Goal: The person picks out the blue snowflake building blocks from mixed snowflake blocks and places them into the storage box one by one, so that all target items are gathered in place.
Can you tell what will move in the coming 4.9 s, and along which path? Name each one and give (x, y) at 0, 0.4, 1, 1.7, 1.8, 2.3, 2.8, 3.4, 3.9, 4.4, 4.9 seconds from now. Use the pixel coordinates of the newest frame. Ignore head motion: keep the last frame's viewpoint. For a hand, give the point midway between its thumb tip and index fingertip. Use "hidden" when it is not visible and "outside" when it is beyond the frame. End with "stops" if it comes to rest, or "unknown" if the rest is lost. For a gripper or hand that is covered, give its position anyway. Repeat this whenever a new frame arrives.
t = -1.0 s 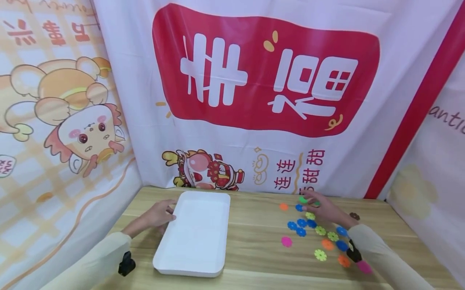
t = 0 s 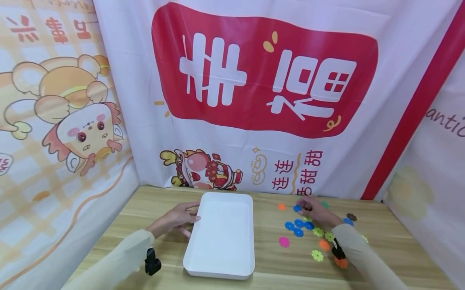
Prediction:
blue snowflake block: (298, 209) (298, 208) (263, 195) (220, 205) (217, 206) (211, 205) stops
blue snowflake block: (289, 226) (289, 226) (289, 226) (289, 226) (289, 226) (289, 226) (289, 226) (289, 226) (288, 224) (288, 224) (284, 218)
right hand: (295, 208) (294, 205) (263, 192) (220, 203) (217, 203) (218, 197) (251, 198) (284, 219) (285, 223) (283, 224) (281, 216)

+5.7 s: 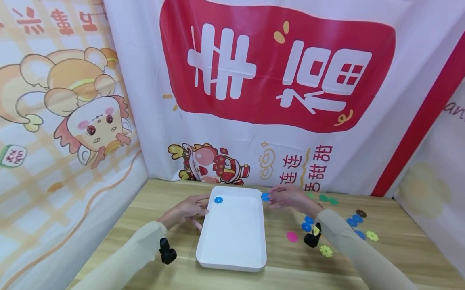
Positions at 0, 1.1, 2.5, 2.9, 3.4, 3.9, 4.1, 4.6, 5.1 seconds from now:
blue snowflake block: (265, 197) (218, 208) stops
blue snowflake block: (307, 227) (307, 227) (307, 227) (307, 227) (307, 227) (307, 227) (305, 225) (306, 224) (303, 207)
right hand: (265, 195) (219, 205) (258, 194) (282, 204) (300, 216) (302, 221) (301, 222) (302, 221) (300, 205)

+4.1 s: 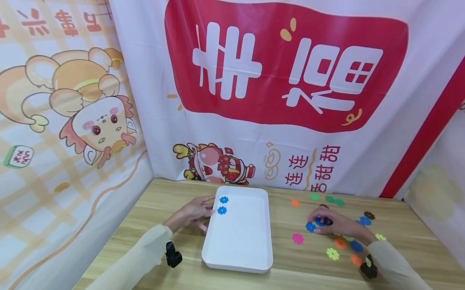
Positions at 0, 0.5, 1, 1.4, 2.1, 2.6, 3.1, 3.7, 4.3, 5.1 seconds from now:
blue snowflake block: (311, 227) (312, 226) (309, 209) (297, 199) (251, 203) (228, 218) (220, 222) stops
right hand: (307, 224) (308, 223) (306, 206) (296, 197) (252, 202) (228, 213) (219, 216) (230, 206) (274, 194) (319, 221)

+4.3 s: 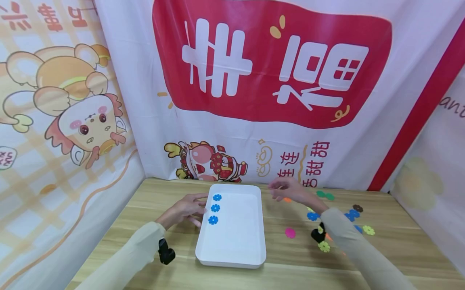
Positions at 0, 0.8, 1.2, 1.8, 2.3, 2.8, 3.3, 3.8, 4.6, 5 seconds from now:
blue snowflake block: (312, 216) (312, 216) (315, 215) (314, 214) (303, 204) (269, 200) (234, 209) (218, 223) (211, 232) (211, 232)
right hand: (266, 190) (310, 215) (309, 214) (310, 215) (299, 201) (268, 198) (235, 206) (217, 218) (210, 221) (217, 212)

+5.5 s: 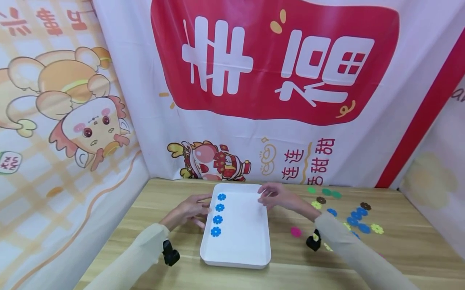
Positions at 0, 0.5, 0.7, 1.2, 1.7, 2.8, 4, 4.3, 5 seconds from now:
blue snowflake block: (332, 213) (332, 213) (332, 213) (332, 213) (331, 212) (301, 202) (217, 244) (214, 245) (213, 245)
right hand: (256, 197) (308, 197) (322, 202) (326, 210) (326, 210) (298, 200) (216, 237) (213, 239) (216, 234)

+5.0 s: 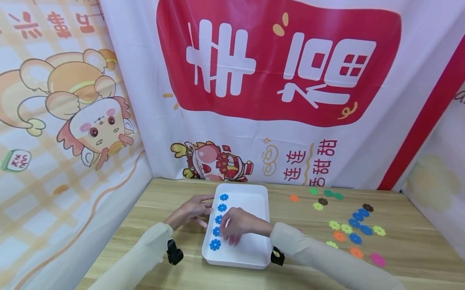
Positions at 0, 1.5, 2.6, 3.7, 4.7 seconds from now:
blue snowflake block: (358, 217) (358, 217) (349, 211) (352, 212) (328, 201)
right hand: (218, 234) (347, 208) (341, 209) (345, 208) (324, 198)

